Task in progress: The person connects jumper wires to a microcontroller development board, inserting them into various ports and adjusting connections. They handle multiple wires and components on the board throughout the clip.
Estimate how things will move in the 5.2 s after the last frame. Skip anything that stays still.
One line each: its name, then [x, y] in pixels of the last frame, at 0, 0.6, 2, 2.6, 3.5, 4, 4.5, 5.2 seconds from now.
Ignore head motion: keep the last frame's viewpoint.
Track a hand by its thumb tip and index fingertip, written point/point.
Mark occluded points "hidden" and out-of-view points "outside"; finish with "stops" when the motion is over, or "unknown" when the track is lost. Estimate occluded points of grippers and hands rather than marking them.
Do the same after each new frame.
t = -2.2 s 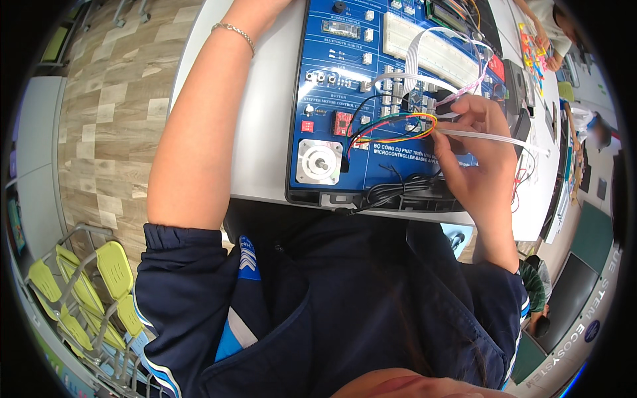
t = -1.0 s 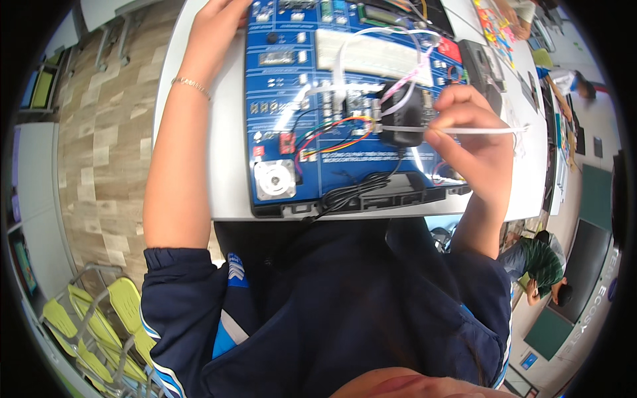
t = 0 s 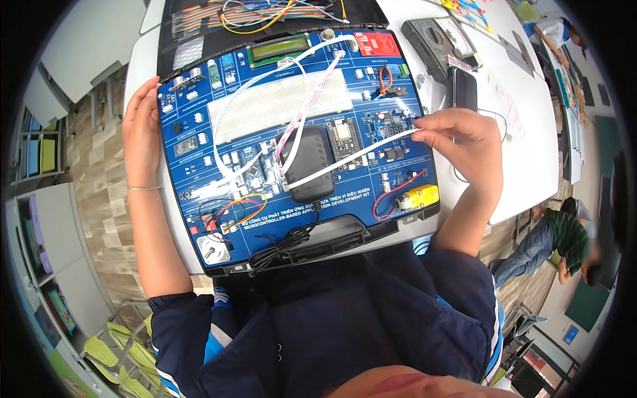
white ribbon cable: [353, 156] [347, 230] [339, 236] [345, 236] [358, 185] [361, 173] [379, 157] [371, 159]
right hand: [419, 133]/[421, 122] [430, 248]/[424, 241] [427, 265]/[418, 263] [429, 260]/[415, 258] [417, 192]/[417, 173] [407, 142]/[403, 127] [458, 139]/[467, 113] [454, 129]/[447, 102]

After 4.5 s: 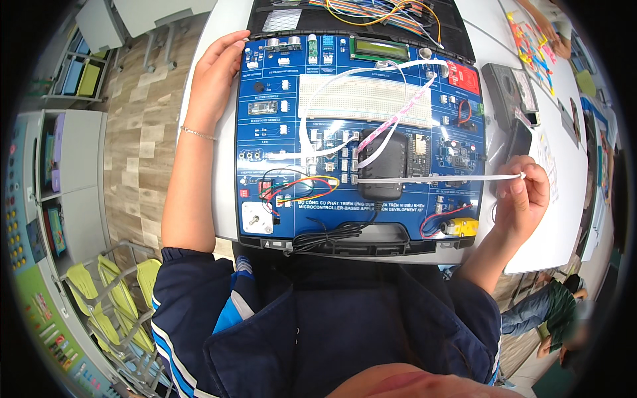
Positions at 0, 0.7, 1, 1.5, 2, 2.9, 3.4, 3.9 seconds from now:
white ribbon cable: [440, 179] [436, 178] [435, 179] [435, 181] [429, 209] [417, 185] [414, 160] [398, 136]
right hand: [510, 185]/[524, 165] [511, 176]/[512, 151] [491, 183]/[517, 163] [494, 188]/[517, 173] [483, 225]/[507, 216] [461, 190]/[466, 174] [471, 125]/[474, 112] [446, 99]/[444, 89]

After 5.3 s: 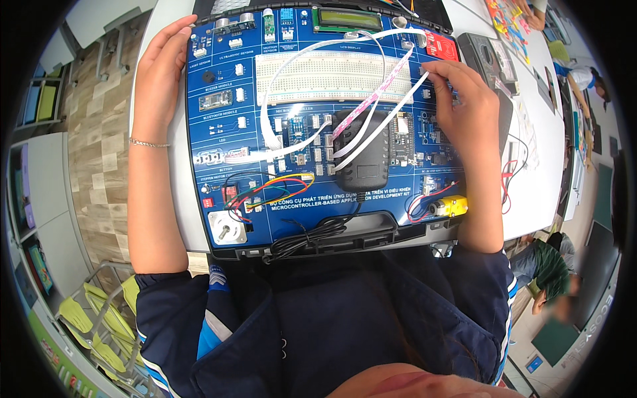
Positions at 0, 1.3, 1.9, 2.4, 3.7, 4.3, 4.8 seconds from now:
white ribbon cable: [384, 122] [379, 112] [388, 102] [354, 119] [315, 130] [316, 132] [351, 90]
left hand: [185, 30]/[196, 18] [317, 163]/[326, 153] [320, 159]/[343, 152] [414, 49]/[413, 34] [398, 65]/[404, 60] [399, 58]/[404, 56] [400, 66]/[409, 63]
right hand: [436, 72]/[431, 65] [430, 70]/[426, 63] [431, 70]/[427, 57] [432, 68]/[422, 57] [491, 148]/[491, 139] [490, 152]/[489, 142] [486, 154]/[487, 146]

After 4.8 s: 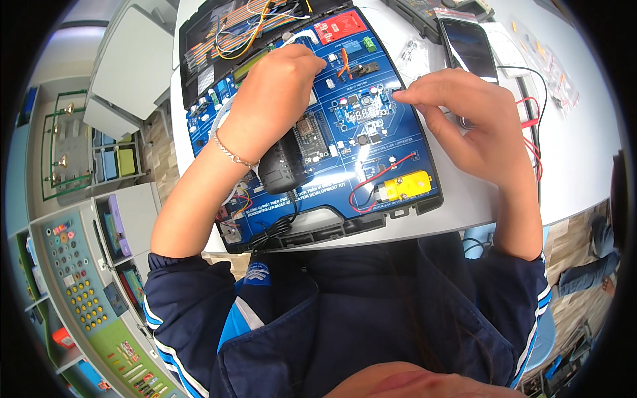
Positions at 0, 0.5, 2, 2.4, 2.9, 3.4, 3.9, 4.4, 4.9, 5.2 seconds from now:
white ribbon cable: [267, 118] [280, 78] [278, 109] [290, 109] [300, 119] [318, 109] [321, 113] [322, 67] [277, 148] [277, 137]
left hand: [313, 71]/[321, 62] [301, 65]/[300, 52] [265, 165]/[260, 158] [265, 173]/[265, 172] [262, 172]/[264, 178] [244, 142]/[239, 134] [226, 140]/[223, 133] [308, 96]/[303, 76] [268, 184]/[265, 181] [274, 178]/[269, 176]
right hand: [431, 107]/[411, 98] [432, 111]/[405, 101] [324, 44]/[314, 37] [327, 37]/[318, 32] [346, 57]/[334, 49] [340, 53]/[336, 46] [337, 55]/[333, 49] [334, 55]/[330, 49] [289, 91]/[262, 101] [298, 86]/[273, 89]

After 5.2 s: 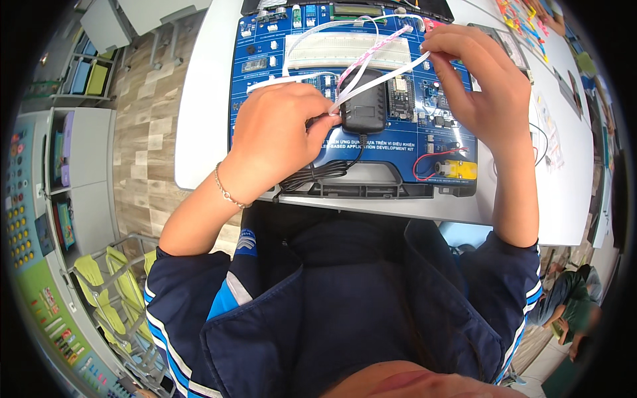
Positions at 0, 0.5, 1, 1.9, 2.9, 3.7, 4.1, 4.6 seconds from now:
white ribbon cable: [381, 79] [380, 90] [374, 81] [398, 28] [383, 64] [343, 103] [351, 96] [353, 107]
left hand: [330, 119]/[327, 115] [328, 115]/[328, 114] [322, 117]/[325, 115] [381, 62]/[369, 55] [338, 98]/[334, 87] [258, 17]/[265, 17] [240, 7]/[250, 12] [248, 6]/[260, 11]
right hand: [440, 54]/[432, 43] [432, 59]/[430, 54] [431, 60]/[429, 52] [424, 49]/[425, 43] [427, 51]/[425, 34] [363, 103]/[353, 96] [368, 103]/[360, 97] [365, 108]/[362, 105]

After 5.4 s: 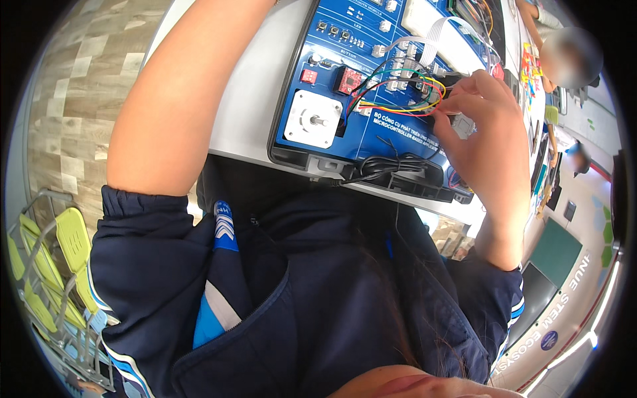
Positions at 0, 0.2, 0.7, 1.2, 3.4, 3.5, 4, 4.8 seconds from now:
right hand: [447, 114]/[451, 112] [450, 112]/[452, 111] [451, 115]/[455, 110] [448, 111]/[448, 105] [510, 380]/[523, 376] [519, 369]/[540, 349] [535, 115]/[533, 112] [467, 24]/[469, 29]

